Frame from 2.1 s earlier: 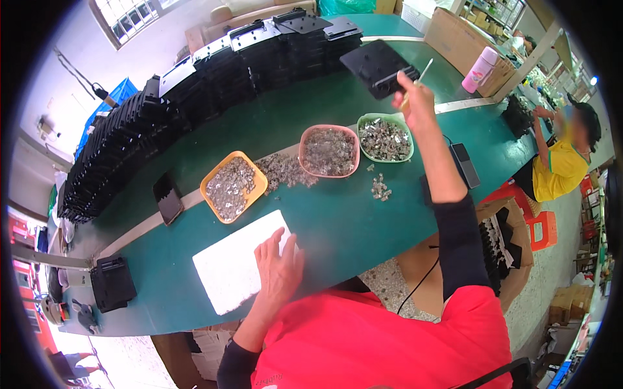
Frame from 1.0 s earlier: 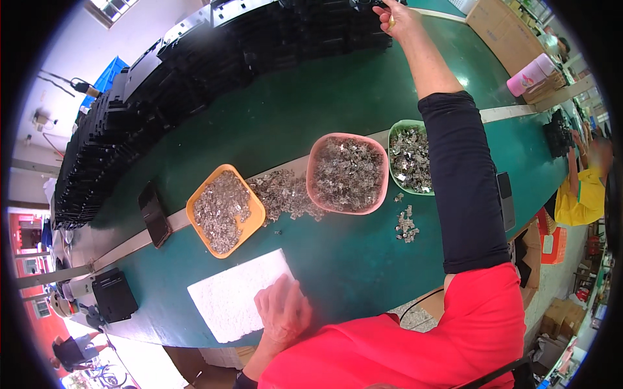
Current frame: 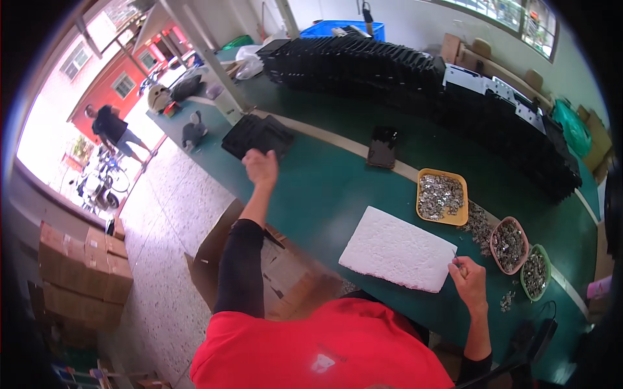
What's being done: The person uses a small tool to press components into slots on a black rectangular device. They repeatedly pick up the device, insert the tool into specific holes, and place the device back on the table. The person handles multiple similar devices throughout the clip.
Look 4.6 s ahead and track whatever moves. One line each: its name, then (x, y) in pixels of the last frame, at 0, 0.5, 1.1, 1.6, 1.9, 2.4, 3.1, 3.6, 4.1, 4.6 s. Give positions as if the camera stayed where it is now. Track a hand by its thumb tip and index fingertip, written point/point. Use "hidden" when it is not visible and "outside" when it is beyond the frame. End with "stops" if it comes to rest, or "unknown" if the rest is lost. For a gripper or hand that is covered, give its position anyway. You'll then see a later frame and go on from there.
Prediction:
black rectangular plastic device: (256, 137) (255, 137) (282, 129) (416, 260) (414, 265) stops
small awl tool with wooden handle: (459, 268) (487, 286) (513, 303) (496, 288) (484, 277) (458, 256) (439, 255) (452, 257) (457, 256) (454, 238)
left hand: (270, 154)/(261, 158) (259, 156)/(252, 159) (275, 149)/(270, 148) (402, 293)/(408, 289) (406, 304)/(415, 297) (409, 306)/(417, 300) stops
right hand: (451, 267)/(455, 264) (478, 285)/(478, 287) (509, 302)/(511, 300) (513, 287)/(515, 286) (493, 282)/(493, 283) (440, 257)/(444, 259) (437, 257)/(443, 257) (442, 256)/(443, 252) stops

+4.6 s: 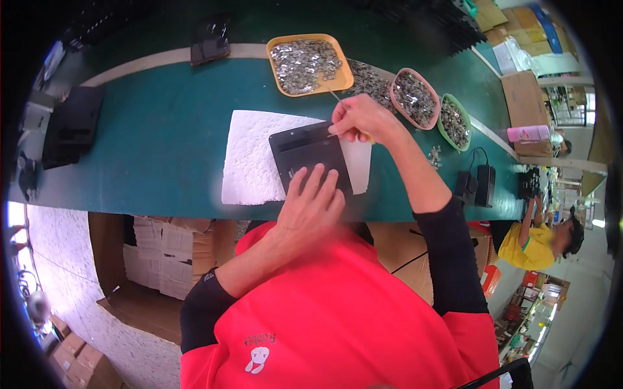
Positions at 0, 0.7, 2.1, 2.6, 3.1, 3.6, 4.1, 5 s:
black rectangular plastic device: (310, 161) (318, 162) (319, 167) stops
small awl tool with wooden handle: (346, 107) (345, 118) (320, 131) (308, 144) stops
white foam pad: (295, 159) (295, 159) (291, 162) (295, 176) stops
left hand: (332, 207)/(333, 195) (328, 198)/(319, 148) (320, 172)/(308, 137) (308, 167)/(300, 149) (306, 167)/(299, 146) (307, 167)/(299, 144) (306, 168)/(300, 145) (300, 172)/(299, 141)
right hand: (332, 131)/(339, 125) (330, 131)/(337, 122) (335, 152)/(325, 125) (324, 163)/(317, 142) (326, 169)/(311, 137) (326, 169)/(311, 137) (319, 168)/(313, 139) (324, 170)/(313, 136)

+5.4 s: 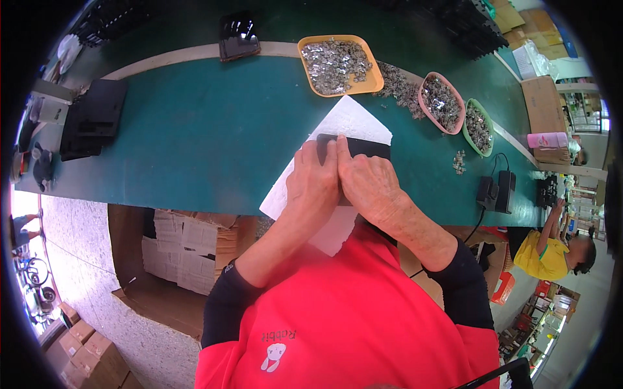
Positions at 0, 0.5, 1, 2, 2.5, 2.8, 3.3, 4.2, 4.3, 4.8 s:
right hand: (350, 171)/(343, 139) (358, 170)/(348, 137) (364, 175)/(351, 145) (352, 182)/(345, 153) (351, 182)/(345, 154) (351, 183)/(345, 154) (349, 184)/(345, 154) (348, 174)/(347, 162) (351, 173)/(346, 156) (348, 177)/(340, 151)

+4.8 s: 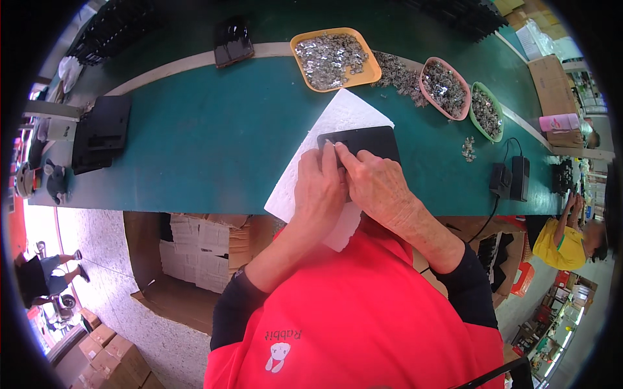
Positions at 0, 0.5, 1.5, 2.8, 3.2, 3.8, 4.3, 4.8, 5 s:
black rectangular plastic device: (358, 161) (359, 161) (358, 162) (336, 159) (335, 155) (335, 155) (336, 159) (330, 153) (326, 152)
small awl tool with wooden handle: (335, 145) (334, 146) hidden (393, 100) (388, 194) (397, 169) (390, 140) (372, 113) (360, 121)
left hand: (338, 173)/(328, 141) (337, 172)/(329, 141) (333, 166)/(313, 133) (363, 140)/(360, 140) (368, 169)/(370, 171) (364, 185)/(362, 187) (324, 155)/(308, 143) (319, 125)/(316, 117) (318, 123)/(318, 116)
right hand: (351, 171)/(342, 145) (350, 175)/(342, 146) (377, 141)/(372, 135) (383, 103)/(383, 99) (378, 170)/(377, 164) (375, 187)/(373, 183) (374, 152)/(376, 154) (367, 118)/(367, 115) (364, 123)/(362, 120)

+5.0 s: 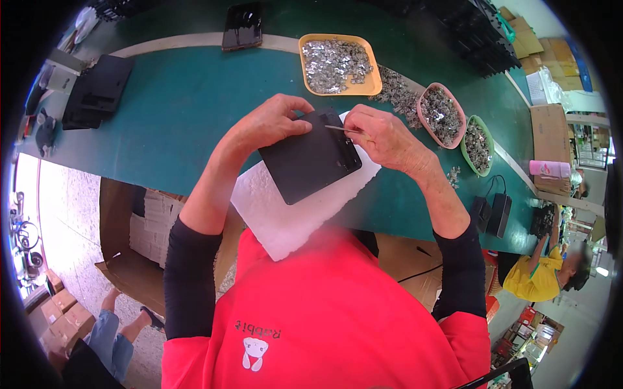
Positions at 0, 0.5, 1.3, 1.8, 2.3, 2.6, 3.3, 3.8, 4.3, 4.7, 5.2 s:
black rectangular plastic device: (311, 156) (312, 156) (312, 154) (313, 154) (313, 153) (311, 154) (314, 156) (312, 159) (312, 159) (311, 162) (315, 178)
small awl tool with wooden handle: (350, 130) (347, 146) (346, 155) (356, 131) (346, 151) (342, 156) (357, 119) (347, 149) (354, 115) (363, 124) (345, 153)
left hand: (309, 125)/(310, 118) (310, 126)/(313, 118) (311, 128)/(315, 118) (312, 125)/(315, 116) (314, 126)/(315, 116) (313, 126)/(316, 117) (311, 127)/(315, 117) (309, 130)/(314, 120) (309, 131)/(314, 121) (297, 137)/(296, 126) (308, 152)/(297, 128)
right hand: (354, 133)/(352, 130) (358, 140)/(353, 135) (359, 142)/(356, 140) (355, 133)/(356, 128) (360, 141)/(355, 136) (356, 141)/(353, 139) (347, 140)/(350, 133) (353, 144)/(351, 139) (346, 143)/(351, 135) (374, 137)/(368, 129) (360, 168)/(349, 150)

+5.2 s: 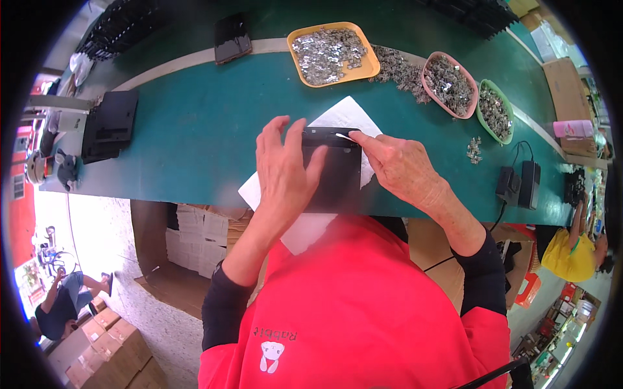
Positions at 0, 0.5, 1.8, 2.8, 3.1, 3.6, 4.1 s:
small awl tool with wooden handle: (354, 140) (343, 141) hidden (342, 144) (355, 144) (367, 137) (364, 142)
left hand: (316, 146)/(301, 124) (322, 135)/(312, 127) (315, 140)/(315, 127) (331, 86)/(333, 81) (331, 78)/(330, 74) (290, 139)/(291, 137) (290, 146)/(287, 145)
right hand: (372, 153)/(358, 136) (368, 155)/(348, 139) (355, 161)/(343, 145) (344, 157)/(345, 131) (346, 151)/(350, 132) (352, 150)/(360, 136) (351, 150)/(358, 134)

